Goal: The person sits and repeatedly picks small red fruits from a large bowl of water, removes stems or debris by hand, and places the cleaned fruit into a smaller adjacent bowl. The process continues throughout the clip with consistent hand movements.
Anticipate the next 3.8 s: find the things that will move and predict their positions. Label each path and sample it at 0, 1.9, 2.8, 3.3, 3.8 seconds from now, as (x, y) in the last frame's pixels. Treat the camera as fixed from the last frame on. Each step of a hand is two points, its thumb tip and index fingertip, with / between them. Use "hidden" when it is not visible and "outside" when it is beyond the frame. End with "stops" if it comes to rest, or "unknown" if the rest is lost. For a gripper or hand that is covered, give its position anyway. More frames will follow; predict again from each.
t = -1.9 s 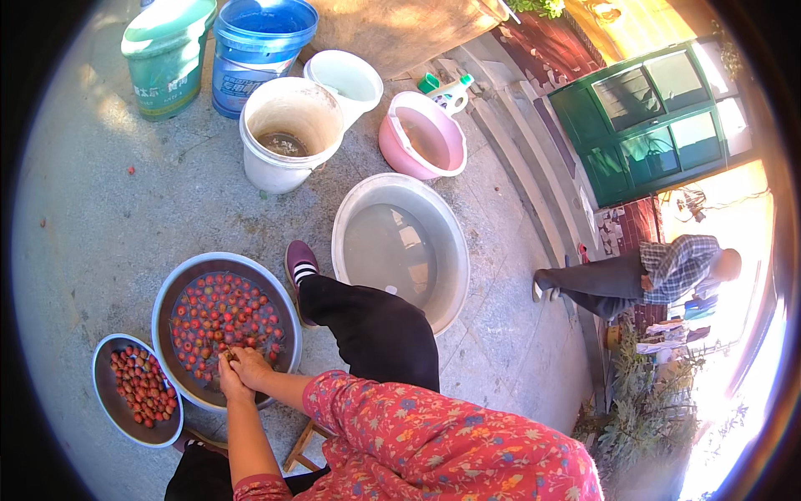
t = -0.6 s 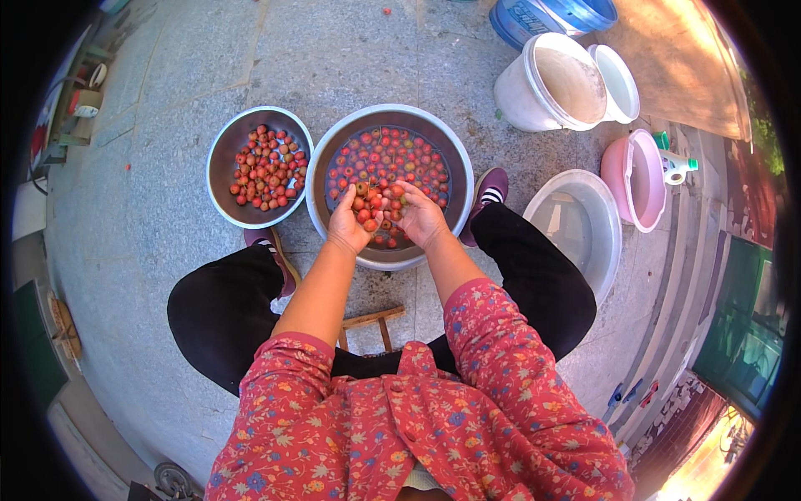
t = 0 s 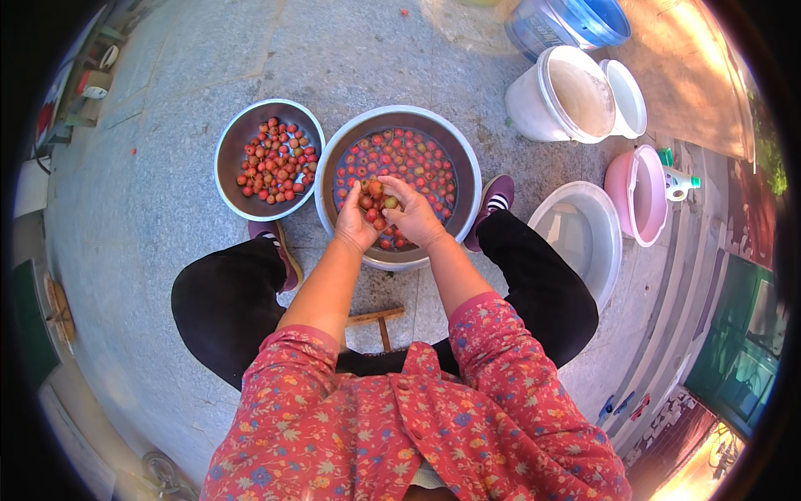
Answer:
left hand: (354, 182)/(372, 184) (245, 331)/(247, 333) (200, 299)/(203, 295) (215, 118)/(228, 105) (367, 211)/(361, 203)
right hand: (384, 211)/(378, 179) (387, 212)/(384, 209) (395, 216)/(391, 211) (405, 222)/(410, 218) (402, 219)/(417, 207)

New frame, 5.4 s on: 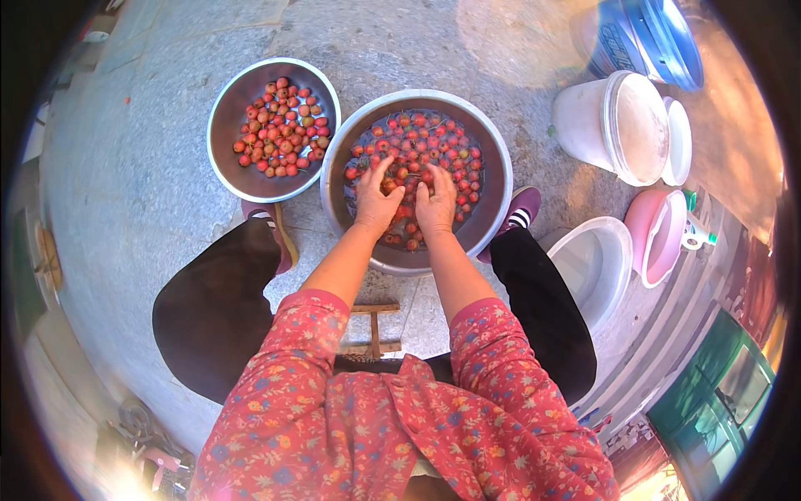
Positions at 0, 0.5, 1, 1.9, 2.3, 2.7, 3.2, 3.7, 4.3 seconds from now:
handful of small red fruits: hidden (392, 200) (396, 198) (405, 194) (413, 204) (325, 141) hidden hidden hidden
left hand: (396, 187)/(389, 162) (384, 179)/(385, 181) (402, 186)/(391, 166) (398, 172)/(404, 170) (409, 179)/(411, 178) (304, 124)/(309, 118) (360, 158)/(366, 154) (396, 194)/(400, 199) (395, 159)/(385, 146)
right hand: (423, 182)/(431, 170) (399, 186)/(403, 184) (430, 177)/(433, 173) (407, 180)/(408, 174) (419, 181)/(418, 180) (329, 129)/(332, 120) (431, 187)/(436, 184) (400, 193)/(407, 193) (408, 160)/(423, 149)

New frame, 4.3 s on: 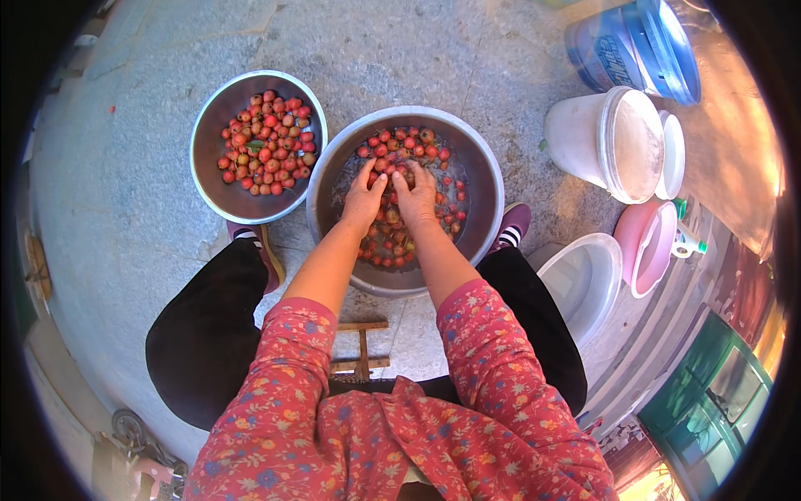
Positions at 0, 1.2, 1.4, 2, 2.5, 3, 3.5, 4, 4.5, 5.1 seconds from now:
handful of small red fruits: hidden hidden hidden hidden hidden hidden (390, 206) (388, 203) (383, 206) (268, 155)
left hand: (382, 176)/(372, 162) (382, 192)/(380, 186) (373, 190)/(389, 190) (401, 215)/(407, 206) (371, 206)/(380, 199) (377, 192)/(396, 195) (380, 182)/(376, 176) (376, 190)/(390, 189) (370, 189)/(389, 189) (242, 151)/(263, 132)
right hand: (395, 176)/(411, 165) (396, 201)/(403, 192) (380, 205)/(381, 193) (423, 197)/(426, 184) (379, 217)/(381, 204) (391, 195)/(391, 177) (400, 188)/(407, 179) (395, 196)/(396, 185) (390, 200)/(393, 188) (278, 145)/(278, 119)

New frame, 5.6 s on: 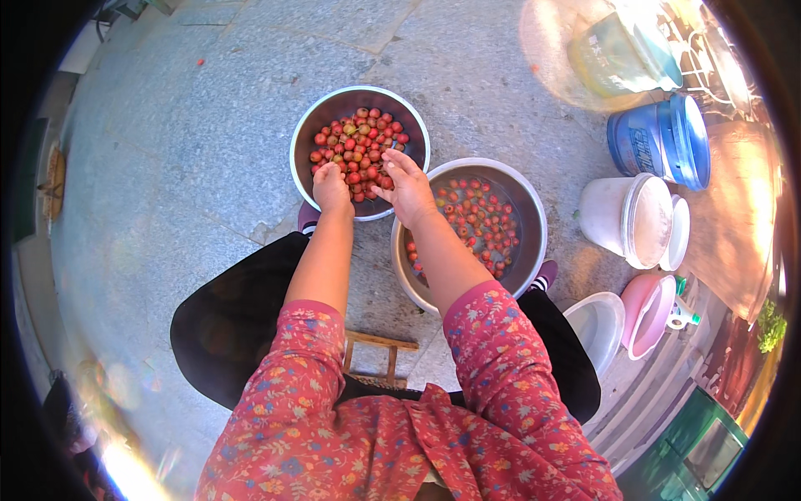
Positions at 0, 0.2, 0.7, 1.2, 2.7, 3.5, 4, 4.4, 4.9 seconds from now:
green leaf: hidden hidden hidden hidden (471, 225) hidden hidden (557, 223) (557, 223)
left hand: (337, 163)/(335, 160) (342, 164)/(338, 162) (354, 155)/(341, 146) (355, 158)/(346, 154) (476, 236)/(480, 219) (428, 227)/(428, 221) (420, 236)/(416, 226) (423, 239)/(415, 225) (429, 237)/(428, 241)
right hand: (393, 163)/(390, 152) (396, 172)/(395, 163) (414, 221)/(408, 214) (419, 226)/(412, 219) (494, 235)/(487, 232) (547, 234)/(544, 232) (553, 244)/(560, 227) (476, 258)/(487, 250) (441, 246)/(442, 249)

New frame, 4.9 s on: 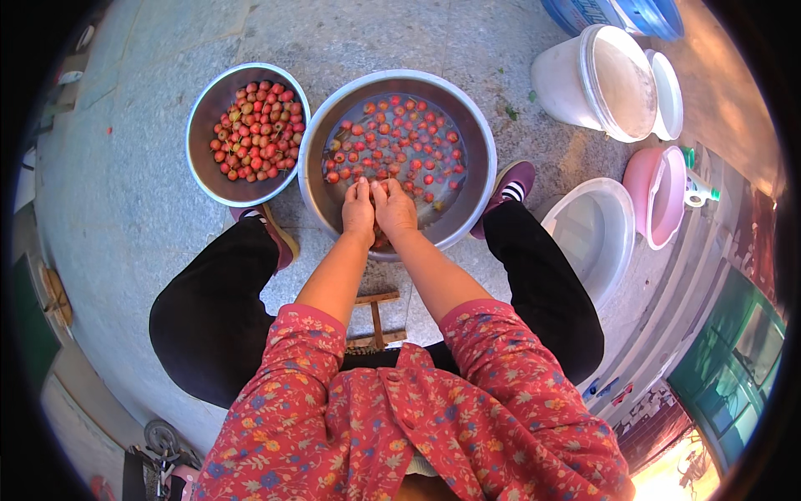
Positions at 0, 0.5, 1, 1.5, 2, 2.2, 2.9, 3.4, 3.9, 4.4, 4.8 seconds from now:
handful of small red fruits: hidden hidden hidden hidden hidden (365, 170) (363, 178) (362, 185) (383, 179) (404, 174) (385, 177)
left hand: (362, 179)/(367, 182) (372, 167)/(356, 155) (385, 158)/(384, 157) (364, 146)/(354, 137) (378, 166)/(393, 163) (352, 157)/(372, 157) (362, 176)/(374, 175) (357, 172)/(374, 172) (371, 182)/(367, 177) (394, 176)/(394, 166) (376, 158)/(368, 147)
right hand: (376, 184)/(383, 185) (401, 166)/(415, 149) (392, 150)/(400, 159) (383, 135)/(396, 124) (390, 160)/(386, 162) (370, 181)/(371, 169) (372, 187)/(374, 178) (369, 192)/(369, 174) (402, 187)/(414, 179) (406, 166)/(411, 154) (393, 161)/(401, 149)

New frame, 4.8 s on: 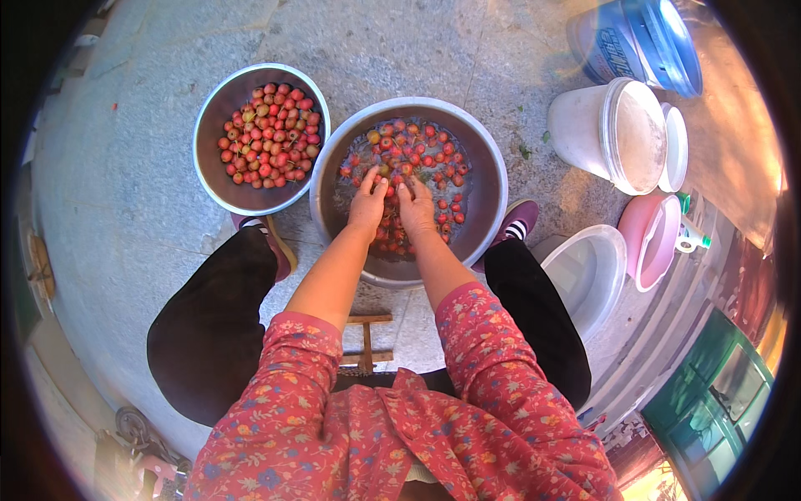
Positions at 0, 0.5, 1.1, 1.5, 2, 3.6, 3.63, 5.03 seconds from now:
handful of small red fruits: (392, 200) (403, 217) (408, 223) (398, 220) (395, 222) (407, 219) (406, 218) hidden
left hand: (386, 181)/(379, 168) (396, 195)/(403, 197) (402, 195)/(408, 194) (388, 205)/(383, 196) (385, 197)/(398, 198) (400, 197)/(403, 193) (397, 197)/(402, 194) (455, 256)/(440, 260)
right hand: (402, 186)/(411, 174) (407, 191)/(407, 191) (409, 192)/(410, 191) (407, 212)/(419, 202) (402, 193)/(398, 202) (418, 206)/(420, 199) (418, 207)/(420, 199) (484, 218)/(439, 209)

